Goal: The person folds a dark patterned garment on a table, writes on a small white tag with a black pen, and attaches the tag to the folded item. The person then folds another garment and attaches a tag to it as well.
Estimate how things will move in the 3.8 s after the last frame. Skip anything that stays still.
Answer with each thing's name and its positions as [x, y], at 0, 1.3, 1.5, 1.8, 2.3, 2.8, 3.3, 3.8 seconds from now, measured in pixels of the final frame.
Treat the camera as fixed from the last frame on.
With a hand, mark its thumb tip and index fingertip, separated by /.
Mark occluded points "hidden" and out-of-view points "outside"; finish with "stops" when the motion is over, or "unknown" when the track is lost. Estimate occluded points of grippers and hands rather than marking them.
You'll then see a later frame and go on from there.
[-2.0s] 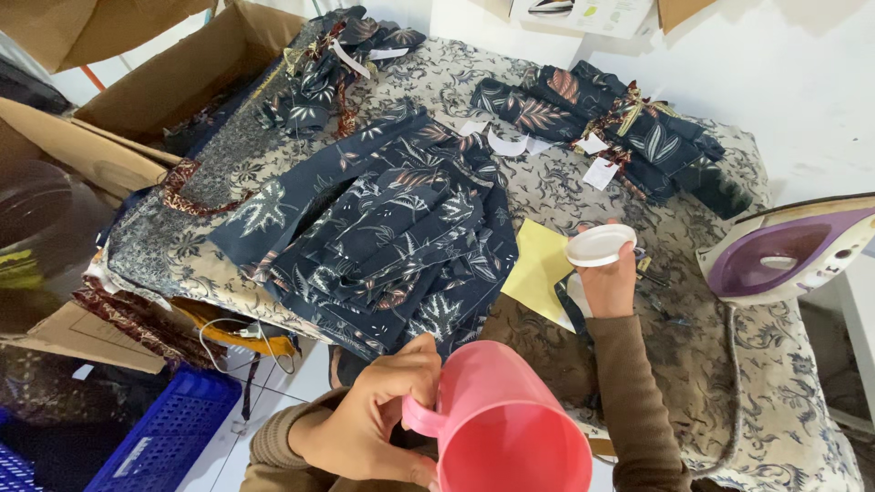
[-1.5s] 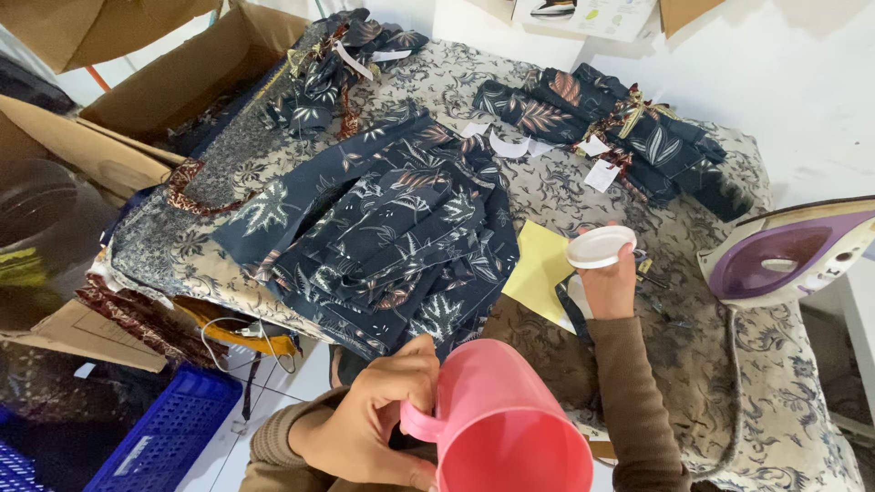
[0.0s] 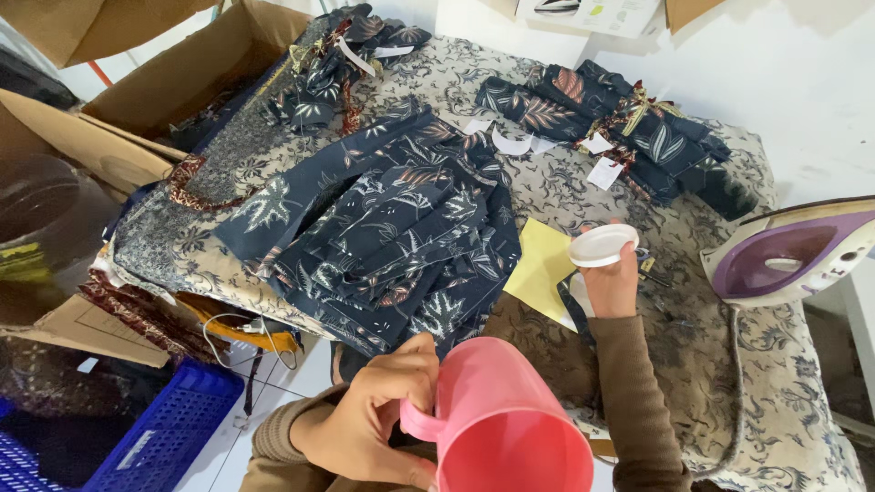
pink plastic mug: [506, 418] [505, 418] [506, 418] [507, 418] [508, 411] [542, 334] [527, 326] [528, 326]
white round mug lid: [603, 245] [602, 245] [603, 246] [603, 246] [602, 246] [604, 249] [550, 299] [549, 300]
left hand: [436, 491]/[410, 425] [435, 489]/[409, 424] [436, 491]/[408, 422] [438, 489]/[410, 421] [448, 459]/[429, 397] [521, 354]/[501, 331] [512, 335]/[492, 318] [513, 334]/[501, 316]
right hand: [633, 241]/[611, 219] [633, 242]/[611, 221] [634, 242]/[612, 222] [634, 242]/[612, 223] [633, 246]/[611, 222] [643, 255]/[607, 225] [564, 303]/[536, 282] [565, 303]/[533, 285]

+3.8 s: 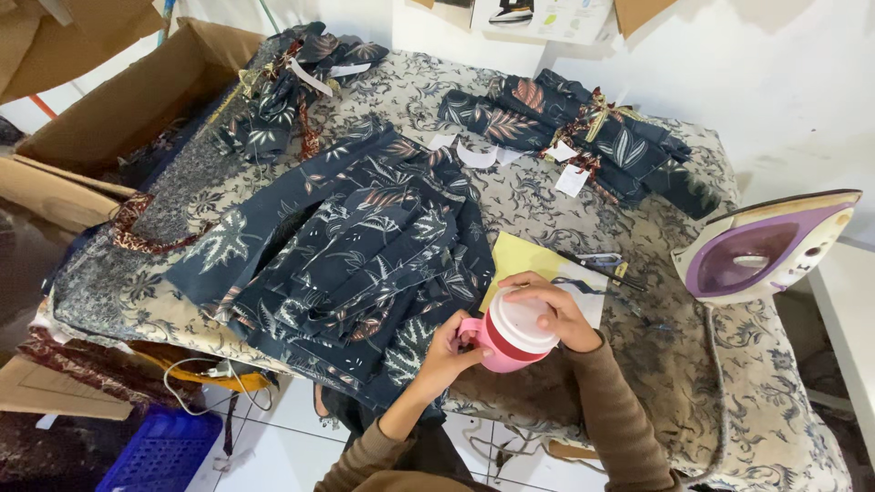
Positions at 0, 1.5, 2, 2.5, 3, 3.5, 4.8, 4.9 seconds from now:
pink plastic mug: [506, 344] [506, 344] [506, 344] [507, 345] [505, 344] [503, 346] [487, 121] [485, 92]
white round mug lid: [524, 318] [524, 318] [524, 318] [523, 320] [521, 320] [515, 326] [501, 94] [497, 65]
left hand: [491, 354]/[478, 336] [491, 353]/[479, 335] [491, 353]/[479, 335] [491, 355]/[478, 336] [491, 352]/[479, 334] [491, 352]/[477, 336] [475, 128]/[468, 119] [482, 94]/[473, 85]
right hand: [539, 321]/[508, 303] [543, 320]/[506, 300] [543, 321]/[506, 301] [541, 322]/[505, 301] [529, 331]/[505, 302] [512, 340]/[498, 313] [545, 248]/[540, 248] [550, 245]/[545, 246]

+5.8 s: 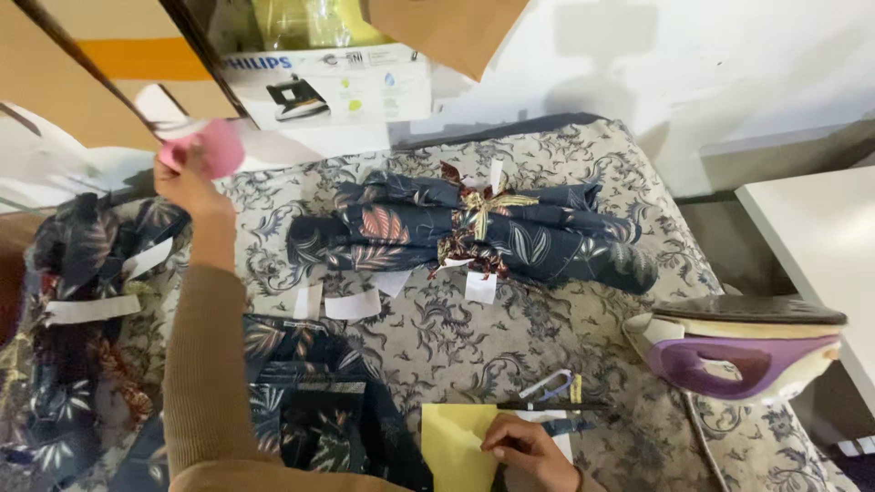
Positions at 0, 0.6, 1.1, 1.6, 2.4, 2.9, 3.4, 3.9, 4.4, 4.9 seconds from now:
pink plastic mug: [205, 148] [222, 114] hidden hidden [90, 148] stops
white round mug lid: [167, 109] [180, 83] hidden hidden hidden hidden hidden hidden hidden hidden
left hand: [197, 135]/[182, 159] [207, 97]/[197, 112] unknown
right hand: [493, 449]/[490, 448] [490, 475]/[485, 470] [498, 489]/[488, 480] outside/[493, 489] outside/[427, 480] outside/[390, 475] outside/[377, 489] outside/[379, 485] outside outside

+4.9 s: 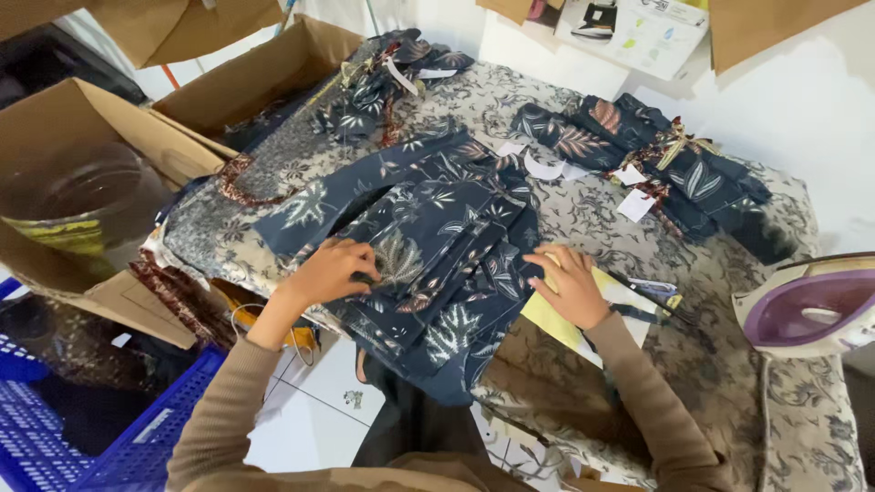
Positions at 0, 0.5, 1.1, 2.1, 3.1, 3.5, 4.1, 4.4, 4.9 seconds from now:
dark leaf-patterned fabric piece: [417, 246] [401, 245] [427, 247] [477, 256] [475, 296] [466, 316] [547, 258] [556, 227] [538, 211]
left hand: [368, 294]/[372, 282] [368, 285]/[375, 278] [447, 254]/[447, 219] [458, 245]/[444, 244] [465, 288]/[466, 286] [474, 273]/[472, 263] [502, 307]/[508, 301] [483, 257]/[487, 249] [435, 190]/[467, 193]
right hand: [528, 285]/[522, 262] [405, 294]/[400, 264] [455, 236]/[460, 225] [512, 236]/[538, 216] [501, 281]/[506, 249] [493, 292]/[510, 261] [605, 201]/[615, 203] [637, 200]/[645, 190] [666, 210]/[641, 199]

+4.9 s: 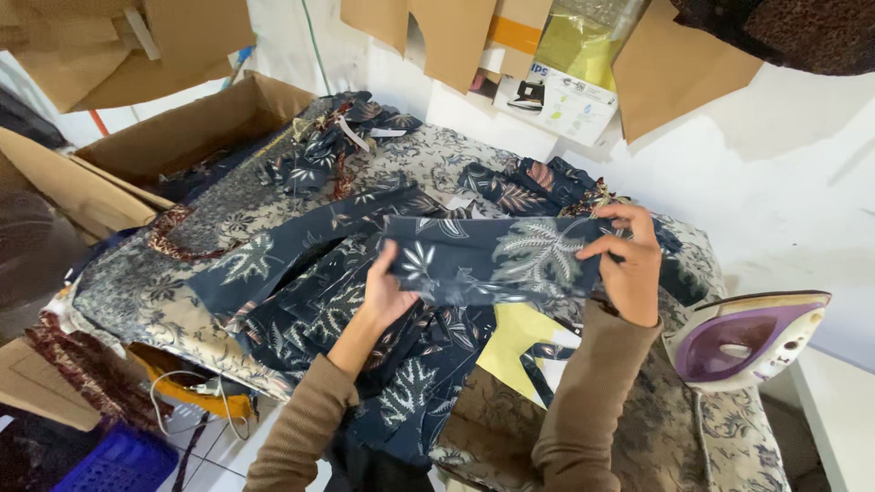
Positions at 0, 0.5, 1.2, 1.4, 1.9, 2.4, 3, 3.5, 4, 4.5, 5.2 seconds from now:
dark leaf-patterned fabric piece: [492, 260] [480, 245] [597, 307] [610, 290] [701, 324] [721, 311] [593, 288] [600, 260] [667, 266] stops
yellow and white paper sheet: [526, 348] [526, 348] [526, 348] [526, 348] [547, 351] [528, 391] [532, 394] stops
small white tag: [458, 202] [458, 202] [458, 202] [458, 202] [458, 202] [458, 202] [458, 202] [458, 202] [464, 202] [468, 181] [535, 228]
small thread snips: [606, 336] [606, 336] [606, 336] [606, 336] [606, 336] [606, 336] hidden hidden [584, 331] [598, 333] [636, 311]
left hand: [392, 243]/[424, 244] [422, 281]/[422, 240] [412, 263]/[415, 251] [439, 286]/[443, 275] [524, 336]/[534, 312] [508, 393]/[517, 333] [489, 458]/[512, 395] [467, 273]/[461, 245] [470, 217]/[470, 211] [466, 186]/[465, 181] [529, 235]/[538, 217]
right hand: [605, 257]/[584, 248] [603, 251]/[582, 237] [638, 269]/[640, 253] [656, 257]/[664, 253] [770, 310]/[778, 304] [760, 299]/[773, 295] [580, 245]/[582, 246] [558, 289]/[560, 289] [597, 343]/[593, 324] [605, 340]/[605, 328] [643, 327]/[646, 314]

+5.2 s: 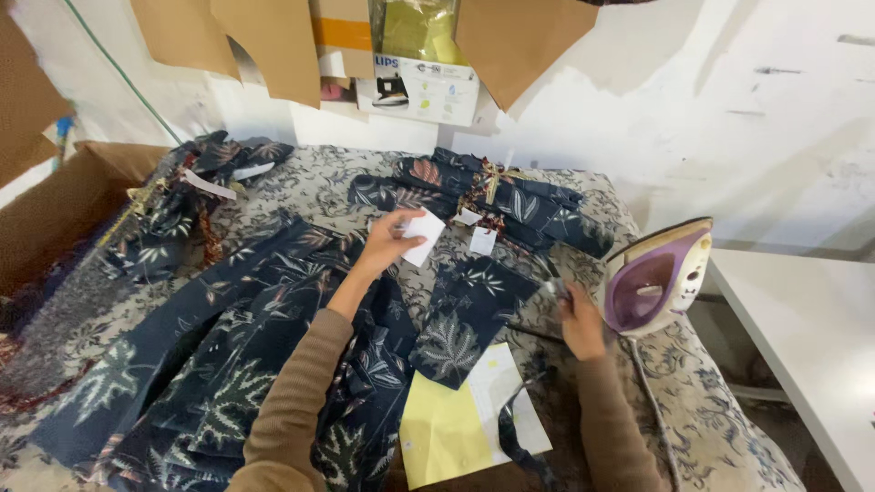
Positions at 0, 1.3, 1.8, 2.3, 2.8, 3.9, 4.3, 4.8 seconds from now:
small white tag: [422, 235] [504, 289] [505, 289] [505, 290] [502, 292] [502, 294] [509, 305] [504, 289]
small thread snips: [554, 283] [517, 310] [518, 310] [520, 310] [514, 316] [513, 314] [515, 315] [554, 312]
left hand: [422, 243]/[425, 221] [493, 304]/[514, 275] [494, 304]/[515, 274] [493, 304]/[515, 272] [498, 304]/[512, 273] [503, 310]/[518, 278] [508, 320]/[527, 290] [498, 310]/[513, 267]
right hand: [562, 300]/[563, 285] [525, 313]/[526, 333] [526, 313]/[528, 332] [528, 313]/[528, 331] [524, 316]/[530, 333] [524, 316]/[529, 337] [523, 318]/[527, 338] [557, 301]/[550, 323]

